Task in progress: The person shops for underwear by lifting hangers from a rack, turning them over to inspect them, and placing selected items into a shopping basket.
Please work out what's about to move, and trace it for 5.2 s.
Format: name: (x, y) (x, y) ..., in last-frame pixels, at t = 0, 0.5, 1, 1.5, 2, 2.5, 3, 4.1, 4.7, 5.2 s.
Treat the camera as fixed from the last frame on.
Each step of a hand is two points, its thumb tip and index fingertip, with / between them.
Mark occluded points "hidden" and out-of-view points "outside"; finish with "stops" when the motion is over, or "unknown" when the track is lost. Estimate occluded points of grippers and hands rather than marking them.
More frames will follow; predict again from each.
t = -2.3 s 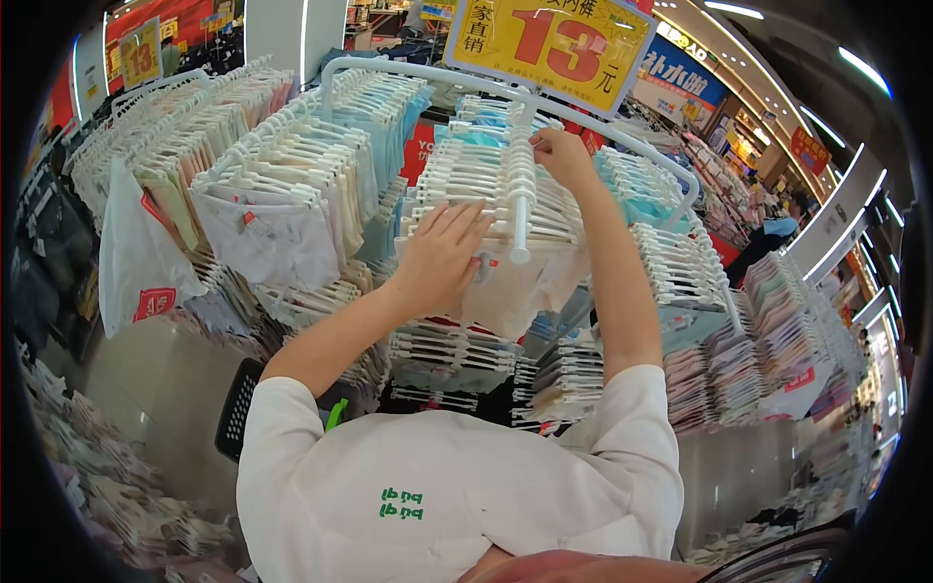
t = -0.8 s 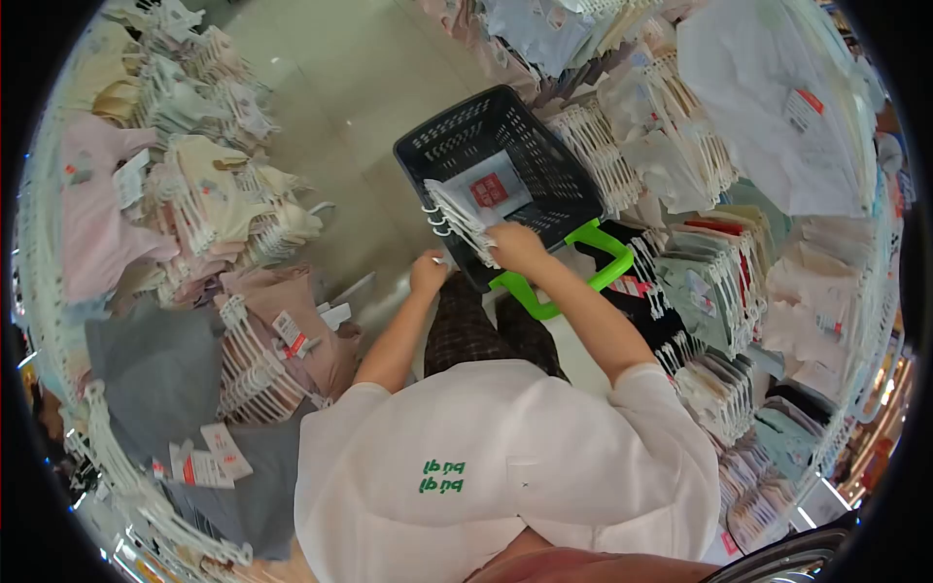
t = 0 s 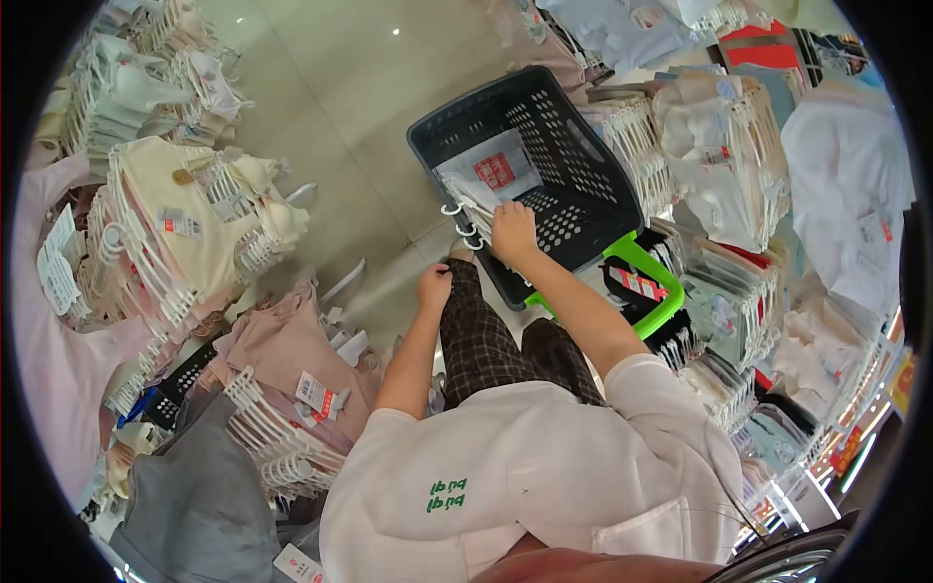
pale pink underwear on white hanger: (475, 197) (495, 198) (748, 342) (770, 410) (817, 383) (813, 375) (809, 367) stops
beige underwear on white hanger: hidden hidden hidden hidden hidden hidden hidden (499, 221) (536, 172) (794, 366)
left hand: (445, 275)/(444, 270) (427, 238)/(405, 220) (770, 341)/(772, 317) (818, 404)/(817, 393) (858, 383)/(859, 367) (854, 359)/(852, 348) (737, 342)/(745, 324) (517, 240)/(499, 246) (569, 205)/(560, 212) (777, 392)/(772, 387)
right hand: (500, 224)/(500, 217) (543, 217)/(544, 215) (784, 396)/(776, 392) (785, 450)/(785, 447) (827, 436)/(829, 432) (829, 430)/(830, 430) (725, 397)/(730, 394) (632, 312)/(642, 320) (643, 314)/(650, 304) (760, 416)/(786, 398)

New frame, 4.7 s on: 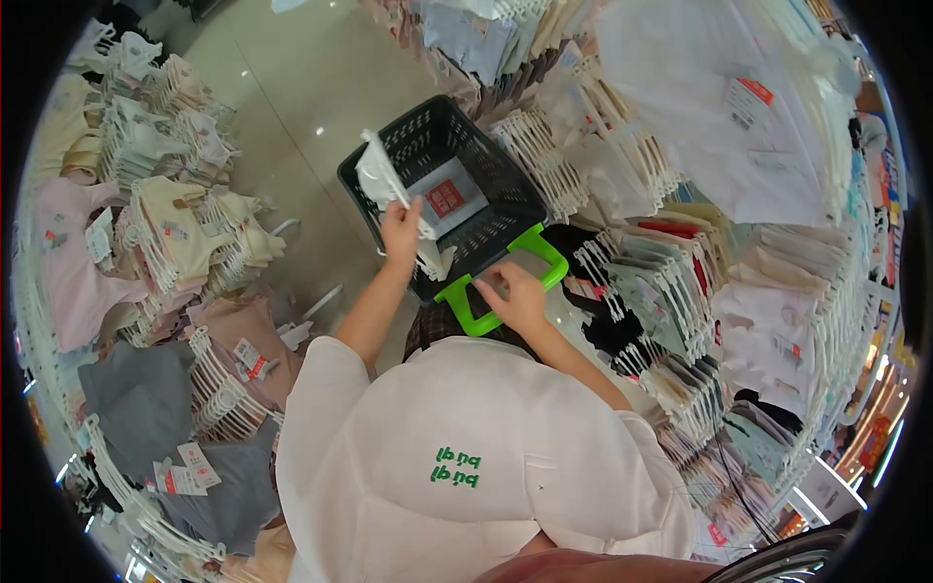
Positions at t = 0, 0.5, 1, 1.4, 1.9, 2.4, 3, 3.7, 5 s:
beige underwear on white hanger: (386, 178) (674, 320) (741, 433) (775, 411) (787, 399) (789, 368) (762, 343) stops
pale yellow underwear on white hanger: (434, 258) (434, 258) (434, 258) (434, 258) (434, 258) (434, 258) (434, 258) (419, 246) (611, 317)
left hand: (416, 199)/(414, 207) (665, 359)/(656, 353) (760, 397)/(788, 394) (809, 354)/(819, 338) (814, 339)/(822, 324) (815, 315)/(819, 299) (585, 286)/(584, 276) (421, 252)/(417, 259) (625, 397)/(632, 375)
right hand: (488, 285)/(494, 274) (648, 393)/(676, 365) (756, 454)/(759, 428) (787, 453)/(790, 420) (799, 438)/(800, 416) (802, 406)/(806, 392) (710, 379)/(716, 375) (490, 289)/(494, 286) (657, 392)/(662, 384)

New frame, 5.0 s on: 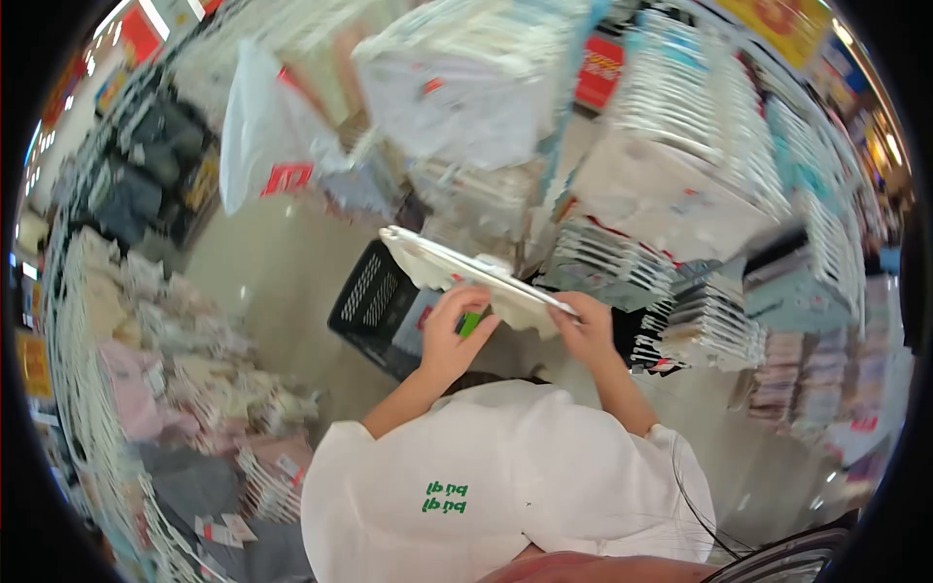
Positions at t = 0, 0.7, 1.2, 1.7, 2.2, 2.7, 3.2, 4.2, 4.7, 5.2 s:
black shopping basket with green handle: (391, 309) (391, 309) (391, 309) (391, 309) (391, 309) (405, 310) (371, 301) (263, 261) (236, 241) (223, 222)
pale yellow underwear on white hanger: (478, 284) (707, 249) (672, 217) (682, 224) (667, 212) (667, 212) (667, 212) (667, 212) hidden hidden
left hand: (496, 320)/(489, 300) (698, 177)/(687, 153) (643, 157)/(627, 137) (701, 189)/(716, 144) (592, 281)/(611, 247) (459, 335)/(462, 359) (404, 320)/(405, 348) (243, 246)/(250, 270) (210, 232)/(212, 251) (195, 220)/(196, 230)
right hand: (552, 310)/(551, 300) (781, 257)/(783, 244) (768, 232)/(774, 218) (747, 197)/(772, 146) (720, 266)/(729, 254) (470, 323)/(447, 311) (425, 313)/(421, 309) (259, 244)/(260, 244) (222, 229)/(225, 228) (198, 215)/(203, 215)

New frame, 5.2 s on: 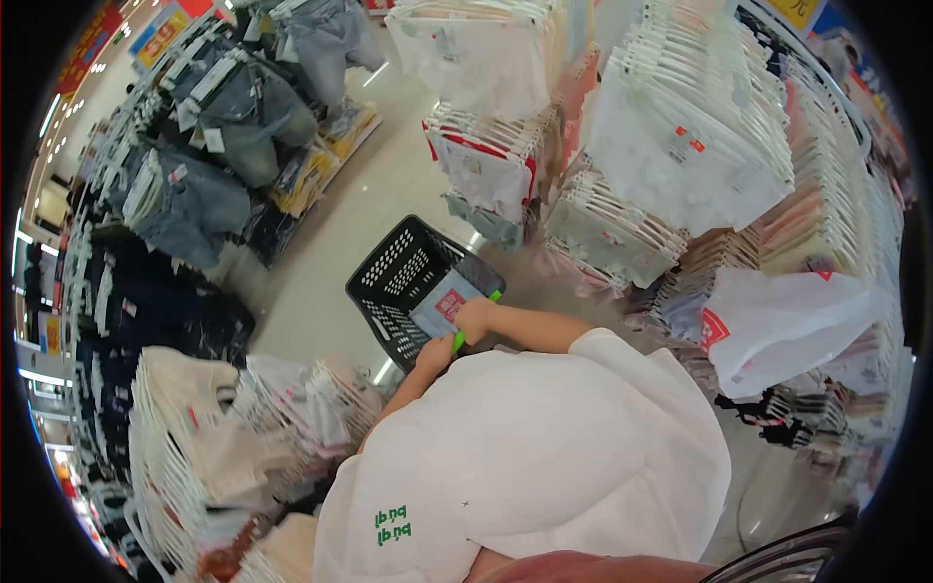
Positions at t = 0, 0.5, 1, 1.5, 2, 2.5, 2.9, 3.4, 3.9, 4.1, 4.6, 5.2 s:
black shopping basket with green handle: (423, 291) (390, 248) (379, 210) (374, 181) (388, 147) (420, 108) (447, 92) (486, 79) (524, 83) (537, 84) (571, 91) (615, 119)
left hand: (454, 340)/(448, 352) (390, 282)/(388, 306) (360, 255)/(358, 257) (334, 209)/(332, 215) (336, 159)/(327, 169) (371, 99)/(357, 107) (405, 78)/(391, 82) (452, 56)/(440, 57) (498, 56)/(487, 53) (513, 55)/(505, 54) (551, 58)/(546, 57) (608, 79)/(603, 72)
right hand: (474, 338)/(473, 332) (408, 290)/(412, 286) (368, 242)/(375, 239) (350, 202)/(354, 205) (332, 164)/(343, 166) (366, 107)/(372, 111) (400, 83)/(405, 87) (447, 61)/(450, 65) (490, 57)/(492, 60) (507, 54)/(508, 57) (544, 54)/(547, 60) (601, 75)/(600, 80)

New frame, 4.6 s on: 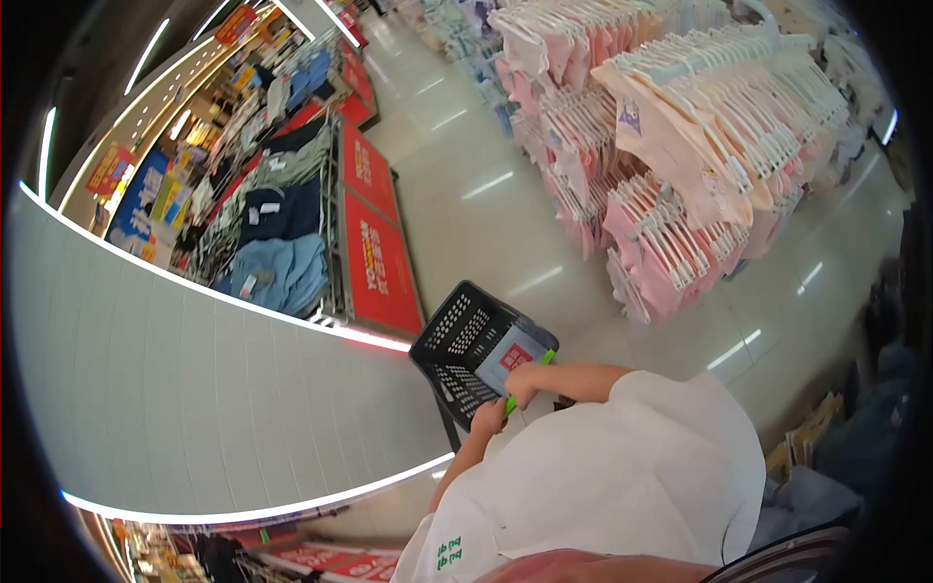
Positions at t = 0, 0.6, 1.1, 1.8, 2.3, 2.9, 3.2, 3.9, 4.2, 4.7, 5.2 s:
black shopping basket with green handle: (481, 350) (434, 257) (416, 203) (417, 152) (418, 134) (416, 112) (416, 100) (417, 84) (418, 77) (421, 69) (425, 60)
left hand: (505, 401)/(504, 414) (423, 306)/(412, 327) (404, 236)/(396, 251) (405, 174)/(397, 187) (407, 155)/(399, 167) (410, 125)/(404, 136) (411, 112)/(404, 122) (413, 95)/(407, 102) (415, 86)/(409, 93) (417, 77)/(412, 83) (419, 68)/(413, 73)
right hand: (529, 406)/(524, 397) (434, 316)/(438, 315) (413, 244)/(419, 242) (412, 184)/(416, 184) (412, 163)/(418, 163) (413, 135)/(417, 135) (413, 119)/(419, 120) (415, 97)/(419, 98) (418, 89)/(421, 90) (420, 78)/(423, 79) (419, 69)/(422, 70)

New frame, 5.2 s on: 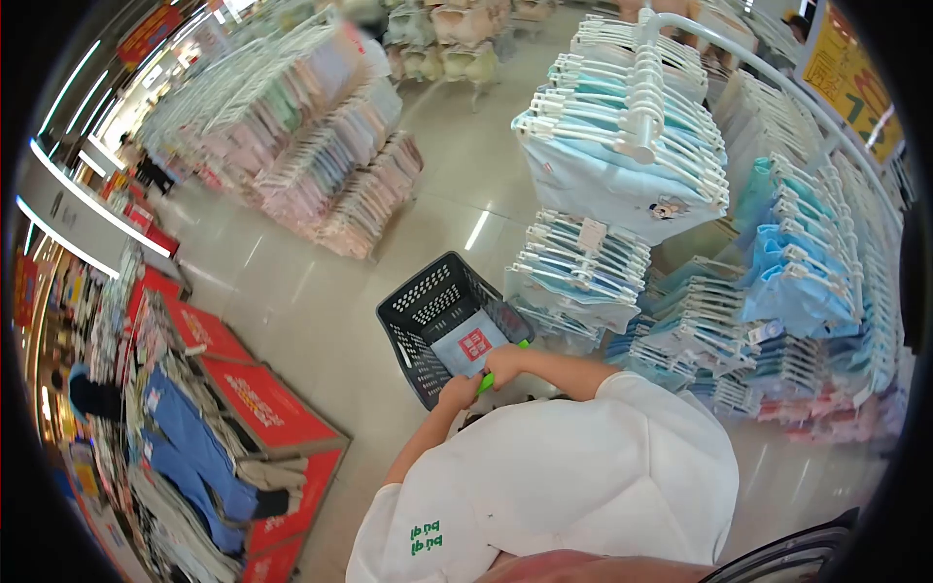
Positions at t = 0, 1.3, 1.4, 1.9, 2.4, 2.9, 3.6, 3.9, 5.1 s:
black shopping basket with green handle: (452, 324) (458, 168) (459, 164) (496, 139) (538, 129) (570, 131) (616, 153) (632, 160) (685, 219)
left hand: (480, 375)/(474, 399) (430, 202)/(412, 213) (434, 192)/(415, 204) (460, 151)/(442, 155) (504, 131)/(488, 130) (541, 124)/(528, 120) (590, 135)/(581, 130) (609, 147)/(601, 141) (673, 194)/(672, 199)
right hand: (500, 389)/(497, 379) (430, 215)/(437, 215) (433, 208)/(438, 208) (456, 159)/(460, 161) (497, 135)/(500, 139) (532, 128)/(535, 132) (583, 132)/(584, 138) (603, 143)/(605, 148) (697, 186)/(703, 186)

